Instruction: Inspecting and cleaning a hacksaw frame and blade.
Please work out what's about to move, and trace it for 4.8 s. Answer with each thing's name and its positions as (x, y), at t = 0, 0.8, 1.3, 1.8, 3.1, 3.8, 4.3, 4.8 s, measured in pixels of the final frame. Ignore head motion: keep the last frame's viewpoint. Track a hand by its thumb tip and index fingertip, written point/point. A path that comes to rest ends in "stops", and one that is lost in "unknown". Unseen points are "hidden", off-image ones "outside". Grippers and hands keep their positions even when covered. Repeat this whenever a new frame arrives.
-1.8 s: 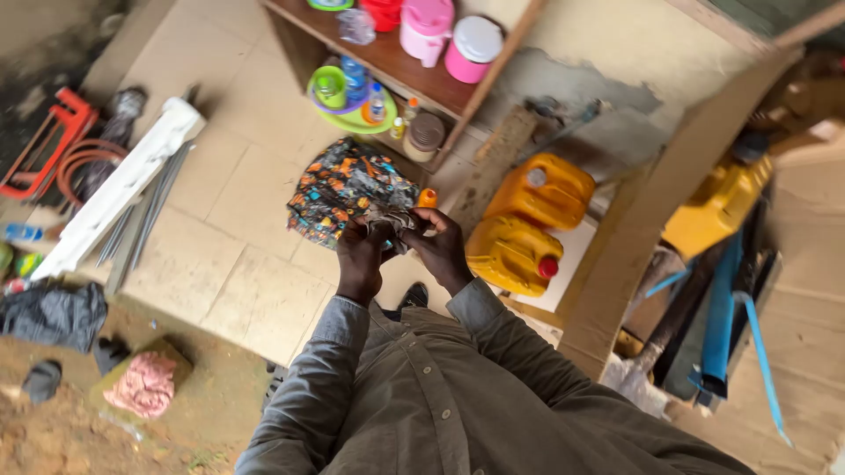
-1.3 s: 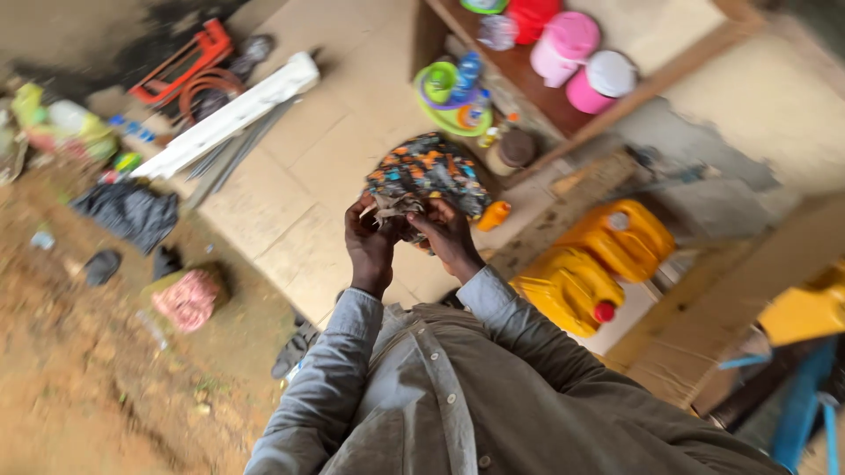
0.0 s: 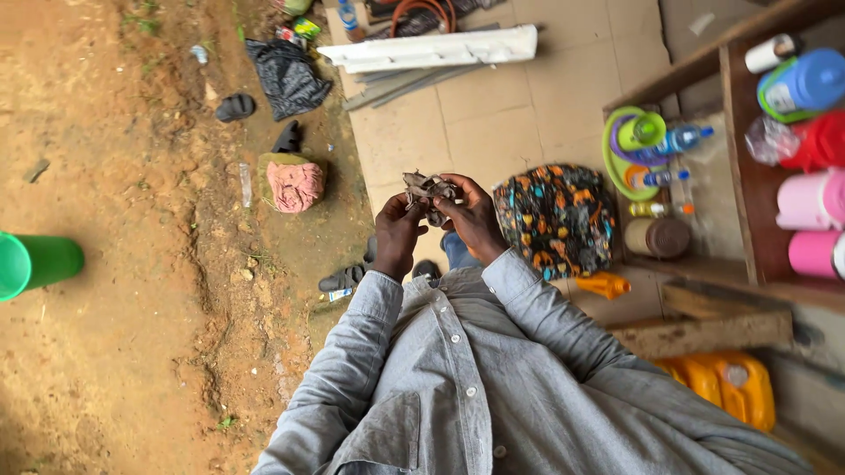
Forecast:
crumpled gray-brown rag: (430, 193) (468, 44) outside outside outside outside outside outside
left hand: (423, 200)/(422, 198) (464, 53)/(460, 51) outside outside outside outside outside outside
right hand: (437, 199)/(440, 178) (478, 57)/(474, 29) outside outside outside outside outside outside

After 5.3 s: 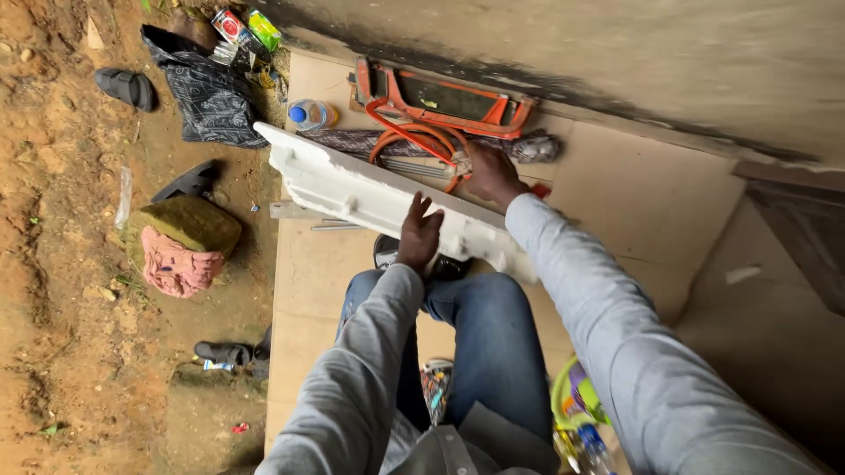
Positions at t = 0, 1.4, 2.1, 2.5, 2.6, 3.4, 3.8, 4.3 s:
crumpled gray-brown rag: (461, 164) outside outside outside outside outside outside outside
red-orange hacksaw with rusty blade: (446, 148) outside outside outside outside outside outside outside
left hand: (441, 213)/(419, 192) outside outside outside outside outside outside outside
right hand: (474, 180)/(459, 134) outside outside outside outside outside outside outside

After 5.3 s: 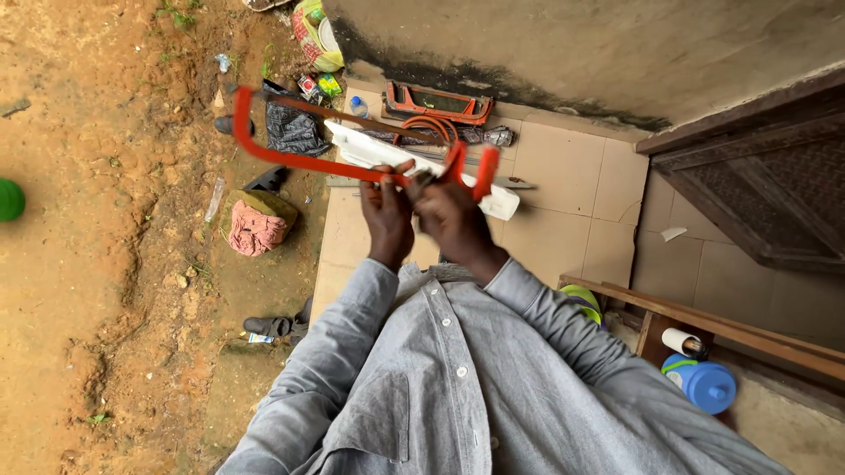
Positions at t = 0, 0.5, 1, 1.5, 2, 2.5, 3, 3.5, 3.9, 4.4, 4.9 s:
crumpled gray-brown rag: (422, 183) (446, 189) (443, 174) (455, 201) (468, 199) (472, 188) (430, 214) (423, 216) (412, 210) (428, 221) (430, 219)
red-orange hacksaw with rusty blade: (359, 148) (359, 140) (355, 151) (337, 143) (418, 134) (449, 128) (396, 187) (387, 195) (395, 193) (404, 197) (428, 186)
left hand: (386, 175)/(389, 168) (389, 175)/(391, 167) (381, 185)/(386, 174) (369, 171)/(373, 162) (380, 169)/(369, 161) (421, 207)/(437, 211) (405, 202)/(420, 213) (395, 201)/(416, 216) (409, 202)/(423, 222) (403, 210)/(415, 220) (419, 215)/(422, 225)
right hand: (425, 206)/(426, 198) (447, 191)/(458, 178) (453, 184)/(453, 168) (453, 220)/(456, 202) (455, 191)/(457, 179) (464, 179)/(463, 171) (429, 215)/(420, 194) (426, 226)/(420, 204) (416, 209)/(396, 199) (427, 218)/(432, 222) (434, 208)/(426, 207)

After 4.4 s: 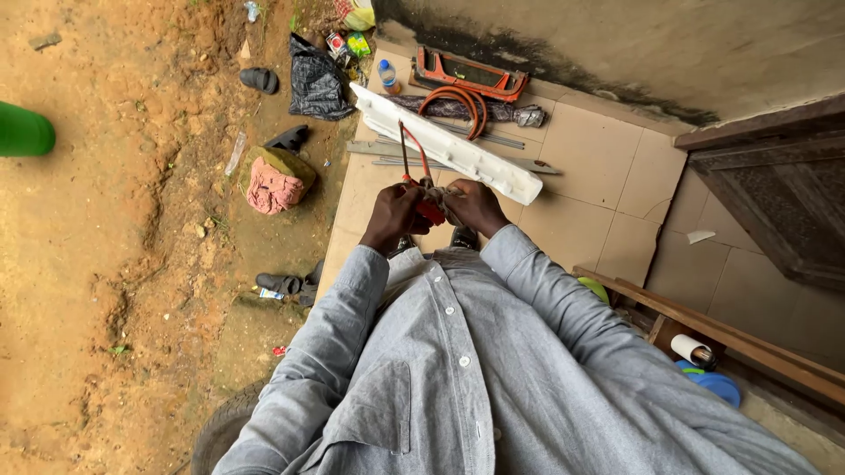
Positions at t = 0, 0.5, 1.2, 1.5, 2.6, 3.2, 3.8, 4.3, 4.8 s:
crumpled gray-brown rag: (441, 198) (443, 196) (469, 162) (471, 151) (511, 139) (437, 177) (468, 159) (505, 117) (389, 182)
red-orange hacksaw with rusty blade: (419, 172) (444, 162) (453, 132) (464, 111) (459, 143) (455, 147) (459, 163) (452, 200) (378, 228)
left hand: (415, 185)/(428, 196) (431, 192)/(434, 202) (423, 189)/(429, 187) (435, 189)/(431, 172) (407, 205)/(414, 187) (420, 207)/(426, 193) (431, 221)/(430, 201) (426, 274)/(422, 248) (374, 297)/(365, 277)
right hand: (441, 195)/(445, 200) (448, 185)/(440, 183) (456, 173)/(455, 165) (453, 166)/(461, 151) (498, 145)/(502, 141) (435, 182)/(439, 163) (461, 152)/(468, 143) (501, 110)/(510, 107) (389, 169)/(391, 163)

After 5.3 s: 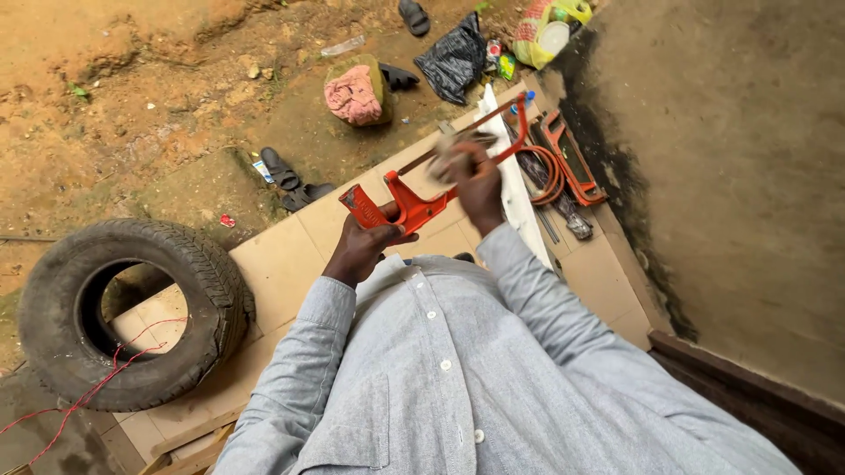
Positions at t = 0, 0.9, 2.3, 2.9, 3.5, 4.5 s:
crumpled gray-brown rag: (456, 152) (324, 169) (288, 92) (250, 143) (173, 294) (38, 386)
red-orange hacksaw with rusty blade: (438, 169) (260, 168) (222, 218) (187, 280) (131, 343) outside
left hand: (398, 227)/(401, 208) (265, 249)/(270, 222) (194, 285)/(200, 255) (167, 345)/(174, 323) (128, 386)/(135, 368) outside
right hand: (454, 160)/(453, 151) (321, 170)/(319, 158) (298, 94)/(282, 85) (253, 143)/(236, 137) (194, 301)/(183, 285) (72, 375)/(51, 378)

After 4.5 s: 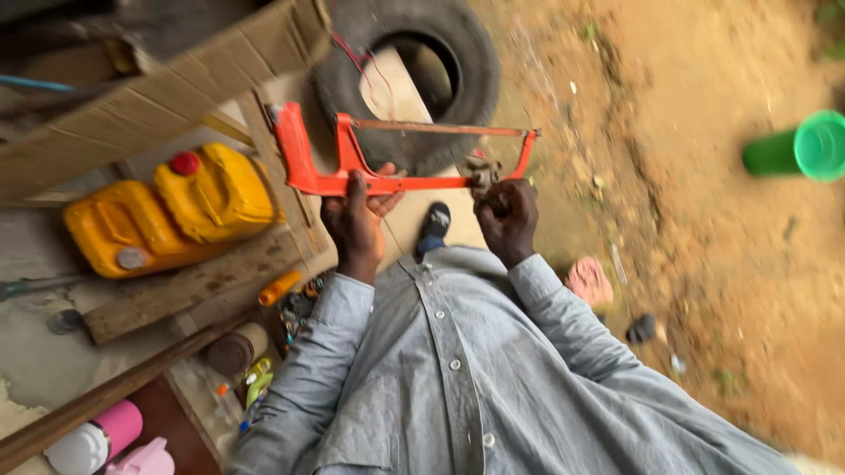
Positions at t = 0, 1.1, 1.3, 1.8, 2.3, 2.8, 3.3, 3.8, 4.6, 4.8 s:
crumpled gray-brown rag: (483, 175) (451, 63) (411, 32) outside (216, 3) (200, 23) (162, 5) outside (484, 27) (532, 55)
red-orange hacksaw with rusty blade: (403, 158) (366, 10) outside outside (147, 12) (130, 12) (117, 3) stops
left hand: (353, 172)/(356, 159) (269, 35)/(292, 22) (187, 15)/(212, 4) (68, 24)/(81, 21) (67, 54)/(83, 54) (62, 34)/(66, 37) (111, 2)/outside outside (482, 41)/(474, 1) (522, 71)/(521, 33)
right hand: (487, 201)/(495, 194) (466, 25)/(478, 38) outside outside outside (204, 3)/(184, 0) outside outside (495, 48)/(508, 20) (556, 80)/(559, 49)

